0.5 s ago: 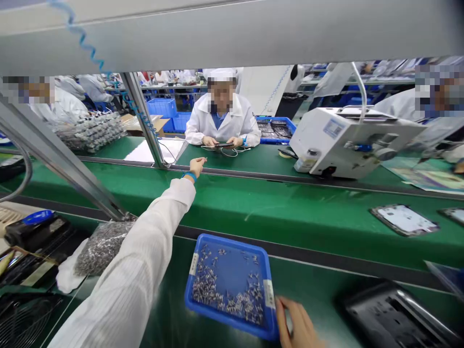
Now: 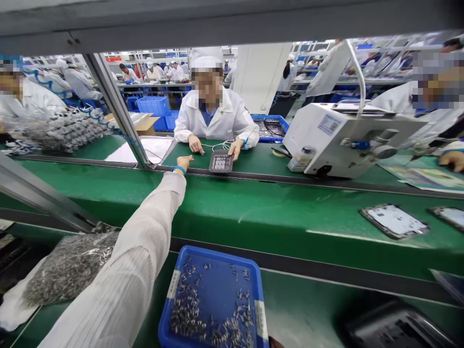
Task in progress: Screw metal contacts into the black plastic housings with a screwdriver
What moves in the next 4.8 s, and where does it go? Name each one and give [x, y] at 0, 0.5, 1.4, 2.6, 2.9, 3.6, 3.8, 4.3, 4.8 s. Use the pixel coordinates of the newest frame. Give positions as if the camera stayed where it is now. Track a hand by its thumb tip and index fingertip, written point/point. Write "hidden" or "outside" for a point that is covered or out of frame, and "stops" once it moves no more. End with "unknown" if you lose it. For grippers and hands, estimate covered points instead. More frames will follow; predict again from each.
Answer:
clear plastic bag of metal contacts: [71, 268] [71, 268] [71, 268] [72, 295] [44, 335] [93, 346] [98, 321] [84, 291] [71, 311]
left hand: [198, 148]/[197, 147] [194, 163]/[194, 165] [189, 328]/[195, 268] [6, 276]/[44, 258] unknown

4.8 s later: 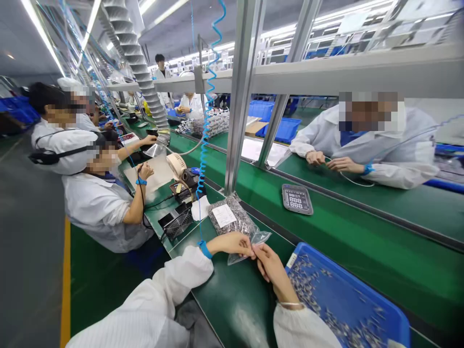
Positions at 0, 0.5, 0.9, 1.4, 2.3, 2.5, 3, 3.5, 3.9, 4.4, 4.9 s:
clear plastic bag of metal contacts: [233, 220] [236, 219] [238, 219] [236, 217] [235, 214] [233, 215] [234, 215] [232, 213] [234, 213] [234, 206] [236, 209]
left hand: [254, 254]/[248, 254] [242, 253]/[245, 252] [251, 254]/[248, 254] [250, 251]/[245, 253] [256, 244]/[245, 246] [240, 239]/[233, 242] [237, 228]/[236, 224] [239, 227]/[239, 222] [242, 227]/[241, 222] [233, 215]/[235, 208] [240, 215]/[238, 205]
right hand: [253, 242]/[254, 254] [248, 247]/[252, 258] [254, 250]/[254, 257] [251, 250]/[251, 255] [261, 241]/[258, 245] [266, 248]/[261, 252] [238, 242]/[243, 235] [247, 242]/[247, 236] [243, 241]/[245, 237] [233, 231]/[240, 220] [247, 237]/[250, 233]

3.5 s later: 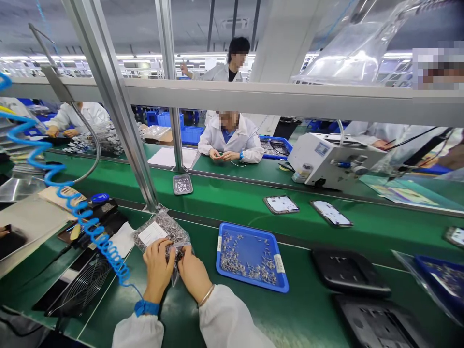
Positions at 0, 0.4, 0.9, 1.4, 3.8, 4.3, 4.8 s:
clear plastic bag of metal contacts: [162, 237] [164, 235] [162, 228] [165, 230] [176, 233] stops
left hand: [171, 249]/[171, 243] [174, 248]/[173, 241] [162, 239]/[164, 229] [168, 236]/[165, 225] unknown
right hand: [183, 260]/[183, 253] [180, 260]/[182, 254] [167, 256]/[173, 239] [182, 255]/[184, 248] unknown

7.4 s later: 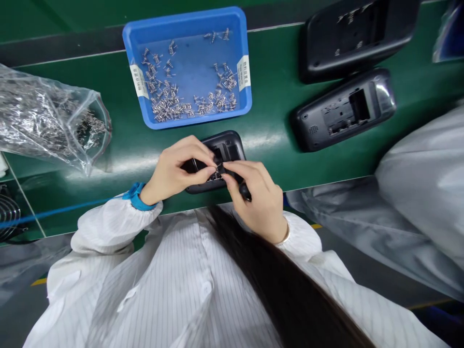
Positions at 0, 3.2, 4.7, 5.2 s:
black plastic housing: [214, 161] [196, 167] outside outside
black plastic housing: [344, 110] [344, 110] [344, 110] [285, 143]
small black screwdriver: [236, 181] hidden [308, 167] hidden
left hand: [217, 171]/[214, 169] [211, 204]/[212, 181] unknown

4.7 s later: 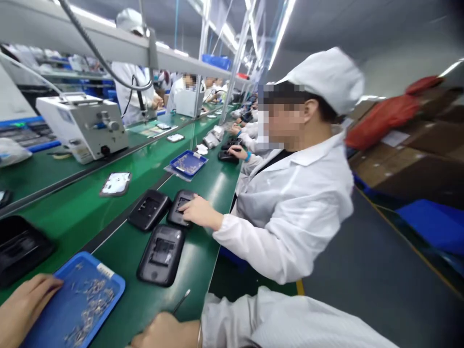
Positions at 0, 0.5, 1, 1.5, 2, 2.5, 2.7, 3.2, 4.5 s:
black plastic housing: [162, 254] [154, 303] outside outside outside outside outside outside outside
small black screwdriver: [178, 305] hidden hidden hidden outside outside outside hidden hidden

